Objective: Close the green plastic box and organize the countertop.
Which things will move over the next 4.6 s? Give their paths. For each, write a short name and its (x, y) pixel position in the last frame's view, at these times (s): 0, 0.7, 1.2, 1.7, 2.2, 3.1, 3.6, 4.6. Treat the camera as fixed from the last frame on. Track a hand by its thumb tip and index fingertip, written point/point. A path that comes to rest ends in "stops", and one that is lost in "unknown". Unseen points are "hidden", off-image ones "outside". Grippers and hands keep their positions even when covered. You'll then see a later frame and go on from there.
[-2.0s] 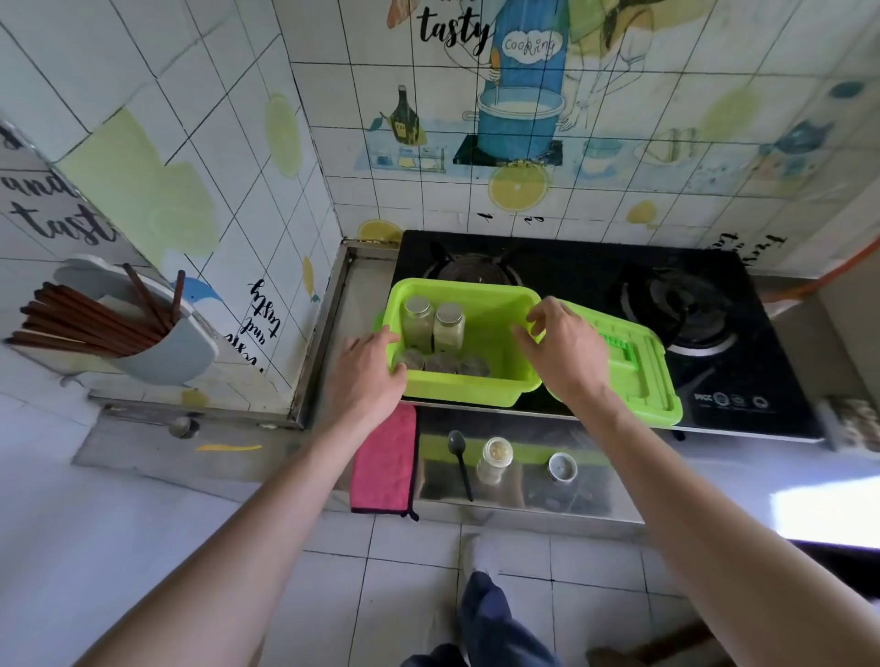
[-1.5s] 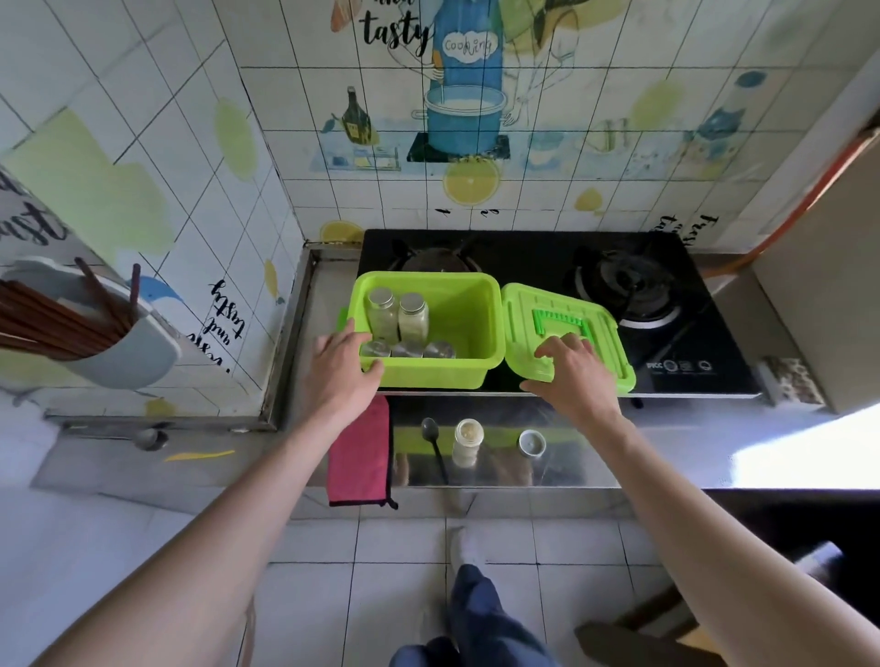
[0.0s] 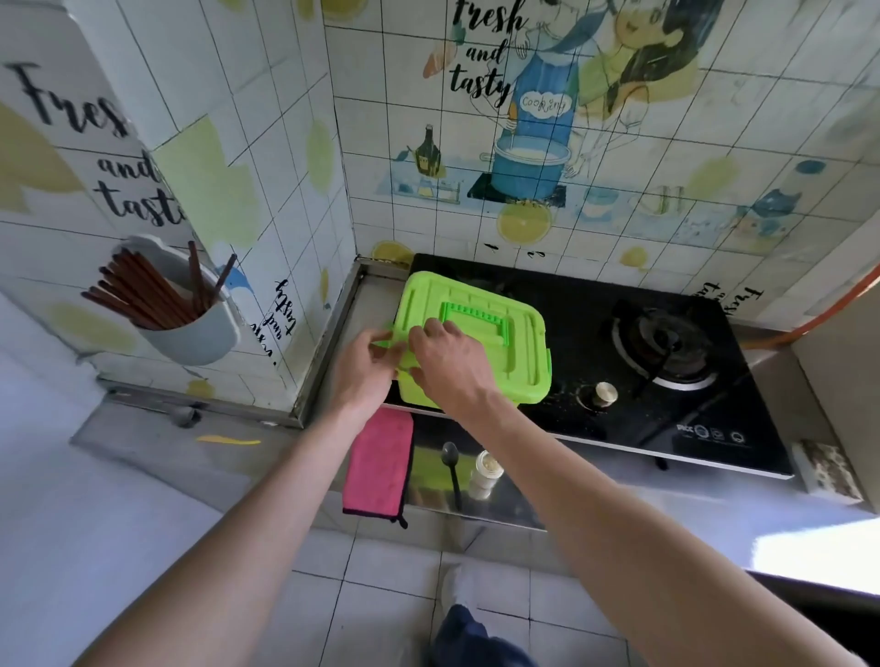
left hand: (403, 337)/(396, 333) (390, 349)/(378, 350) (397, 337)/(377, 350) (399, 335)/(394, 341) (396, 334)/(390, 337) (379, 367)/(382, 368) (474, 494)/(463, 461) (506, 478)/(489, 456)
right hand: (412, 363)/(416, 337) (486, 352)/(505, 333) (503, 351)/(516, 334) (510, 346)/(544, 362) (511, 345)/(546, 344) (547, 364)/(563, 366) (552, 476)/(571, 480) (531, 481)/(548, 466)

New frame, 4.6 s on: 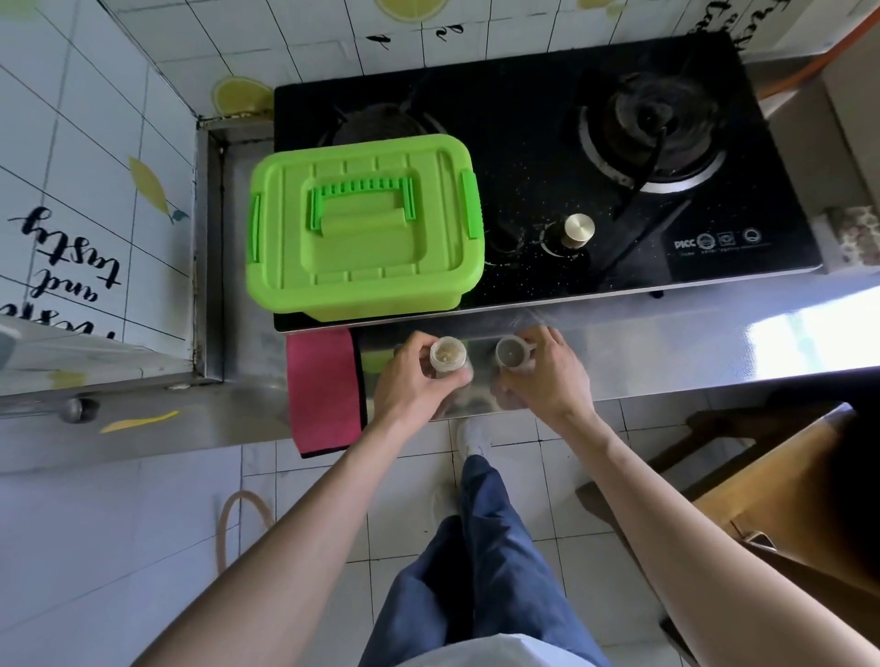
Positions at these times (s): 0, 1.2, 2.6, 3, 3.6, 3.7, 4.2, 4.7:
small glass spice jar: (447, 359) (393, 365) (421, 345) (427, 346) (434, 367) (432, 363) (428, 366) (472, 396)
round metal jar cap: (513, 353) (415, 337) (442, 319) (446, 328) (452, 347) (449, 346) (440, 347) (480, 383)
left hand: (471, 376)/(445, 355) (425, 406)/(407, 357) (470, 375)/(439, 321) (471, 376)/(439, 333) (484, 400)/(449, 352) (480, 392)/(444, 347) (465, 386)/(425, 361) (439, 420)/(431, 377)
right hand: (502, 368)/(520, 342) (412, 386)/(378, 332) (435, 367)/(452, 318) (427, 374)/(438, 297) (424, 383)/(473, 338) (422, 384)/(472, 340) (412, 376)/(464, 343) (459, 404)/(495, 379)

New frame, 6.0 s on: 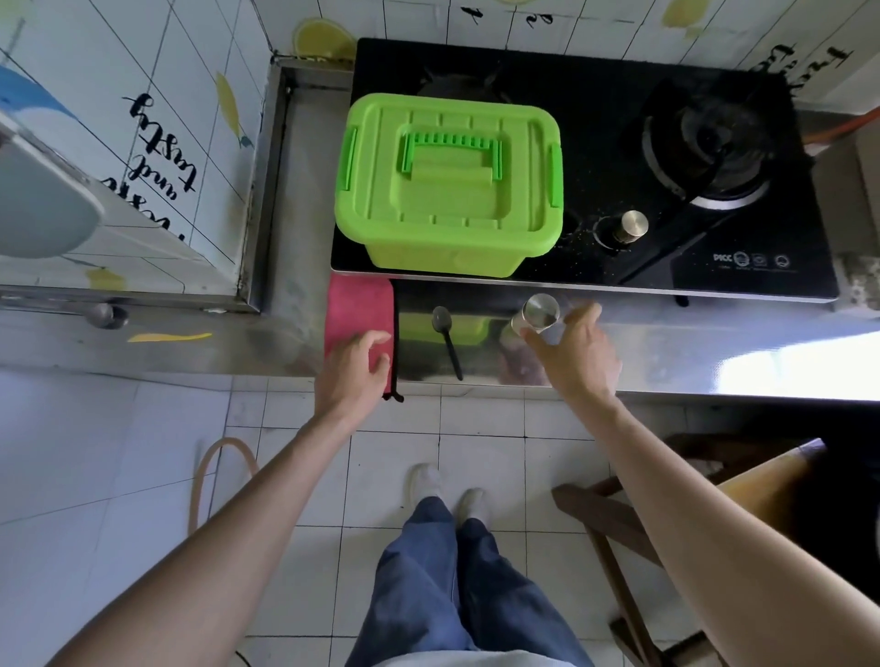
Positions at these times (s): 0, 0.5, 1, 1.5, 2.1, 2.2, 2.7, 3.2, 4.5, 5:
small glass spice jar: (531, 320) (528, 321) (528, 321) (528, 321) (528, 321) (528, 321) (529, 320) (600, 356) (461, 341) (445, 337)
round metal jar cap: (542, 311) (540, 310) (540, 310) (540, 310) (540, 310) (540, 310) (539, 309) (611, 348) (463, 332) (444, 326)
pink cleaning cloth: (360, 327) (360, 333) (390, 332) (466, 338) (472, 338) (470, 337) (473, 336) (539, 350) (359, 333) (357, 332)
small dark spoon: (448, 338) (444, 332) (506, 353) (560, 371) (589, 335) (587, 327) (587, 306) (648, 334) (489, 299) (485, 298)
left hand: (380, 353)/(387, 337) (386, 335)/(367, 303) (441, 325)/(396, 291) (520, 354)/(476, 307) (519, 371)/(487, 318) (517, 368)/(486, 316) (529, 370)/(488, 303) (588, 410)/(559, 335) (397, 330)/(360, 293) (414, 337)/(362, 291)
right hand: (526, 329)/(570, 327) (455, 358)/(475, 356) (501, 385)/(509, 393) (544, 407)/(551, 413) (572, 360)/(563, 357) (568, 350)/(558, 348) (515, 333)/(552, 333) (579, 356)/(604, 370) (450, 351)/(479, 349) (437, 354)/(458, 331)

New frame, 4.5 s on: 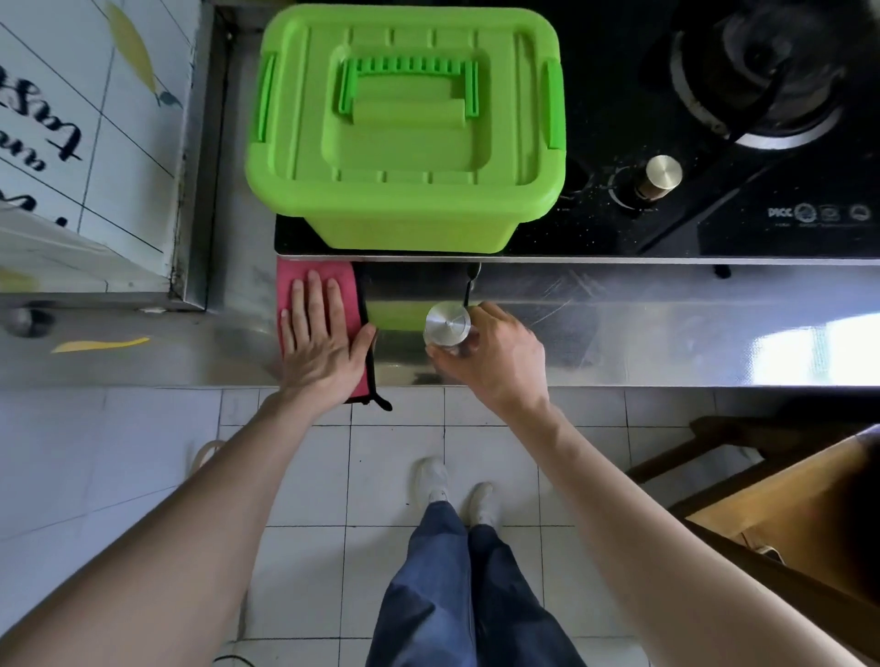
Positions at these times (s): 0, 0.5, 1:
small glass spice jar: (447, 336) (427, 331) (426, 331)
round metal jar cap: (447, 325) (424, 318) (424, 319)
small dark spoon: (470, 285) (465, 284) (467, 305)
left hand: (368, 326)/(326, 282) (391, 332)/(328, 280) (410, 351)/(326, 279)
right hand: (432, 349)/(468, 345) (415, 355)/(442, 323) (457, 348)/(462, 338)

